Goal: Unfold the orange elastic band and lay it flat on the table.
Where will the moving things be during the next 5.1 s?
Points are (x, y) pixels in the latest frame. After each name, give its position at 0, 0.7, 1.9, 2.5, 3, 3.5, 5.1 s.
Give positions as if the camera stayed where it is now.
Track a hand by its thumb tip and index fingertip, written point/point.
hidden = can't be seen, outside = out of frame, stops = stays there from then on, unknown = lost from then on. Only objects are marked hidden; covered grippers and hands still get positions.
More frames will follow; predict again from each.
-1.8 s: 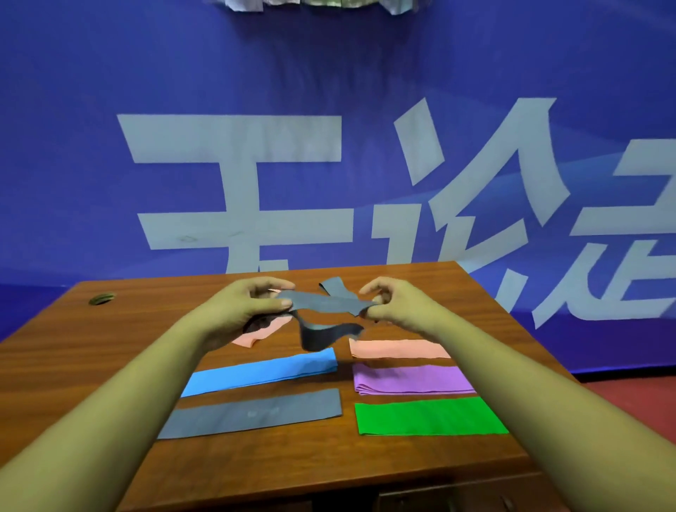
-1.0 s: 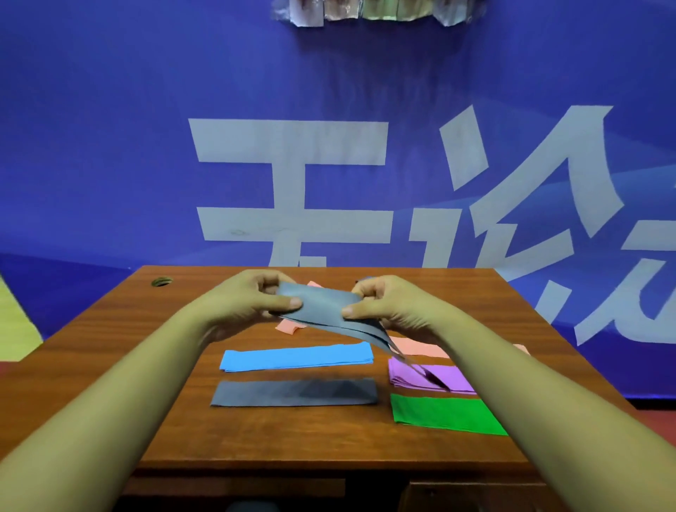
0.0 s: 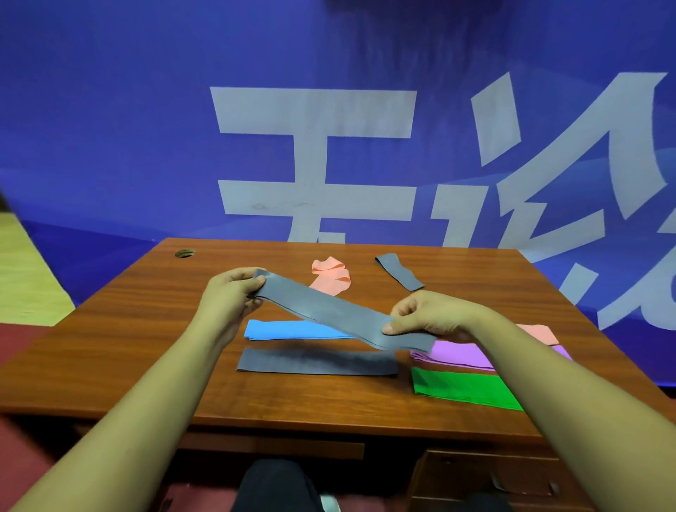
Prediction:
gray elastic band: (340, 315) (317, 362) (311, 362) (344, 369) stops
gray elastic band: (399, 271) (399, 271) (399, 271) (399, 271) (401, 269) (412, 244) (344, 341)
left hand: (262, 280)/(269, 274) (248, 355)/(241, 350) (259, 370)/(263, 347) (341, 295)/(341, 290) (397, 275)/(399, 267) (404, 251)/(401, 243) (279, 347)/(272, 341)
right hand: (383, 332)/(393, 335) (387, 345)/(386, 331) (336, 370)/(333, 351) (400, 296)/(405, 292) (411, 285)/(416, 286) (422, 233)/(420, 231) (409, 320)/(412, 312)

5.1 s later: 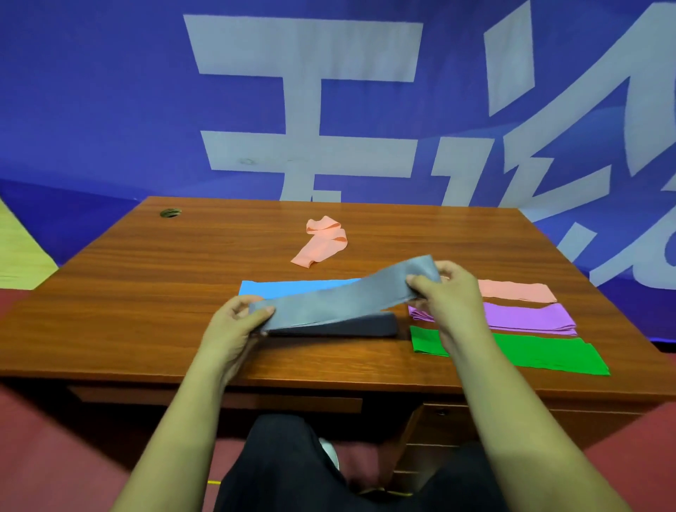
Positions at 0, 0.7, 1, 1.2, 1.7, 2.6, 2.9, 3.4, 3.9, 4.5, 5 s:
gray elastic band: (343, 301) (310, 322) (307, 320) (306, 320) (302, 319) (308, 314) stops
salmon-pink elastic band: (322, 241) (322, 241) (322, 241) (322, 241) (322, 241) (322, 241) (319, 240) (307, 220) (330, 213) (343, 259) (356, 244)
left hand: (275, 308)/(268, 301) (241, 313)/(243, 302) (246, 319)/(251, 309) (252, 319)/(252, 307) (278, 332)/(284, 304) (304, 259)/(297, 255) (297, 254)/(300, 254) (293, 185)/(297, 184) (321, 130)/(323, 112) (355, 174)/(365, 156) (378, 158)/(379, 145)
right hand: (411, 278)/(415, 270) (378, 317)/(383, 304) (376, 321)/(376, 316) (373, 320)/(378, 313) (314, 332)/(313, 306) (320, 260)/(317, 250) (319, 248)/(317, 251) (316, 165)/(312, 171) (353, 160)/(350, 163) (396, 187)/(384, 179) (385, 159)/(385, 164)

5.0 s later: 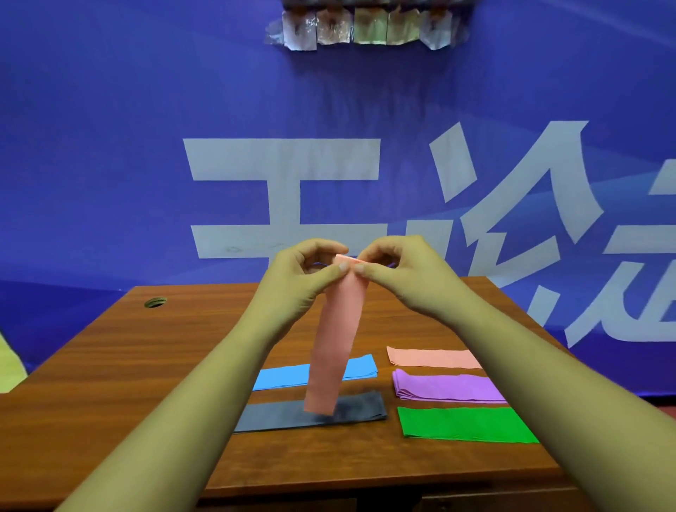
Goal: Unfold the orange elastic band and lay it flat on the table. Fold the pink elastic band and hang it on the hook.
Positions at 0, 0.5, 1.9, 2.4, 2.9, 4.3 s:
salmon-pink elastic band: (337, 333) (371, 333) (468, 350) (466, 348) (462, 349) (467, 331)
left hand: (348, 263)/(349, 251) (372, 295)/(373, 291) (392, 344)/(391, 343) (396, 341)/(396, 341) (391, 350)/(388, 347) (442, 334)/(443, 325)
right hand: (355, 263)/(355, 266) (362, 247)/(364, 254) (522, 340)/(530, 348) (518, 343)/(524, 349) (512, 342)/(518, 334) (454, 335)/(453, 332)

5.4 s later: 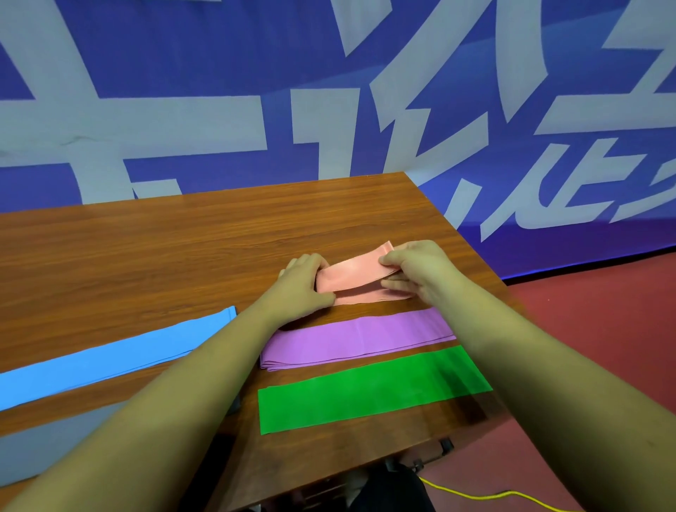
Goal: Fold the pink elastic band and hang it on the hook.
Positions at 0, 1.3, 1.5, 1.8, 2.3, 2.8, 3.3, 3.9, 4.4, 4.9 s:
salmon-pink elastic band: (356, 276) (370, 288) stops
stack of purple elastic bands: (357, 337) (357, 337) (338, 344) (345, 344) (332, 348) (334, 347) (350, 336) (370, 337) (373, 350) (376, 383)
left hand: (334, 297)/(330, 271) (294, 310)/(294, 303) (293, 332)/(286, 313) (298, 341)/(280, 324) (294, 324)/(282, 318) (333, 326)/(327, 306) (356, 350)/(351, 289) (345, 339)/(348, 295) (344, 352)/(351, 324) (327, 341)/(331, 326)
right hand: (381, 262)/(384, 259) (356, 324)/(345, 313) (348, 340)/(337, 328) (356, 349)/(345, 330) (346, 344)/(339, 337) (331, 284)/(321, 303) (352, 299)/(351, 298) (388, 301)/(394, 304) (401, 317)/(412, 301) (397, 328)/(395, 311)

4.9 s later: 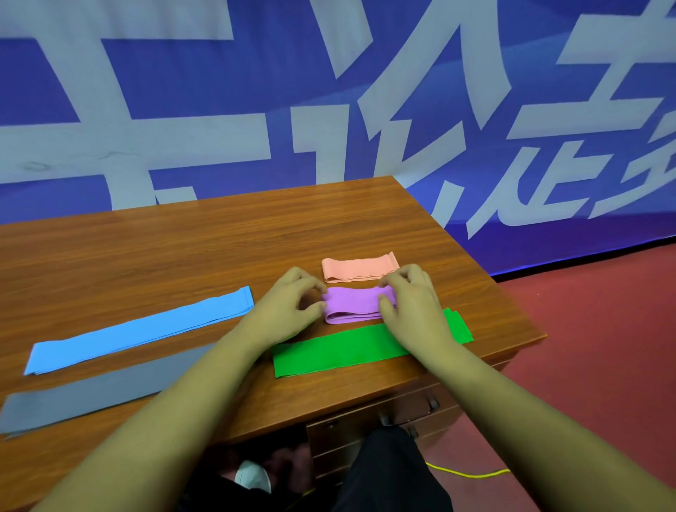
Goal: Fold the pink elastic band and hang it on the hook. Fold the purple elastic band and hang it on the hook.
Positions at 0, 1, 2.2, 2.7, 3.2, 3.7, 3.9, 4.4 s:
stack of green elastic bands: (364, 345) (370, 345) (342, 335) (361, 332) (367, 341) (374, 344) (369, 345) (354, 353)
left hand: (327, 305)/(330, 294) (303, 354)/(292, 343) (344, 370)/(334, 315) (338, 354)/(334, 325) (342, 364)/(336, 318) (341, 356)/(342, 335) (336, 355)/(338, 336) (290, 351)/(289, 333)
right hand: (383, 294)/(382, 282) (352, 364)/(345, 346) (340, 325)/(336, 318) (373, 313)/(371, 307) (396, 321)/(397, 323) (408, 334)/(416, 325) (401, 337)/(408, 327) (384, 329)/(384, 308)

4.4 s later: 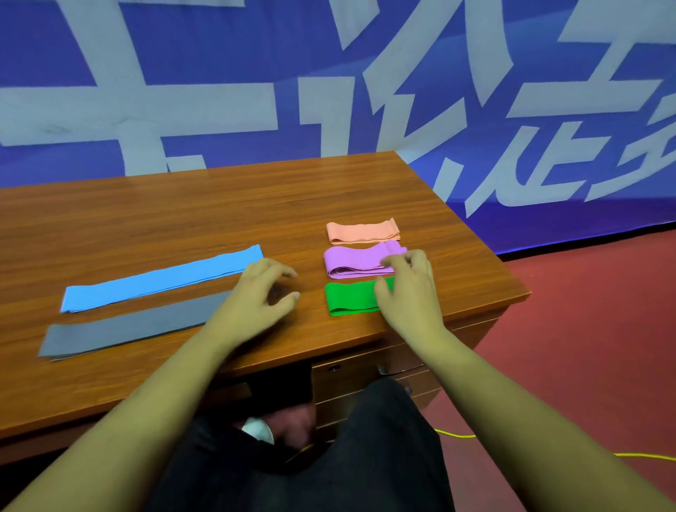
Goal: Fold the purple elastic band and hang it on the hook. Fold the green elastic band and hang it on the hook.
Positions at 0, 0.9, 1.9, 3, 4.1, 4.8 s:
stack of gray elastic bands: (148, 322) (156, 321) (150, 306) (199, 301) (187, 308) (160, 316)
stack of blue elastic bands: (164, 279) (164, 279) (164, 279) (164, 279) (164, 279) (183, 274)
left hand: (299, 294)/(298, 280) (75, 331)/(46, 348) (152, 320)/(144, 302) (182, 320)/(173, 290) (158, 330)/(157, 309) (82, 295)/(66, 308)
right hand: (383, 279)/(384, 262) (142, 348)/(147, 325) (146, 288)/(147, 299) (237, 283)/(240, 284) (233, 294)/(228, 272) (124, 293)/(140, 290)

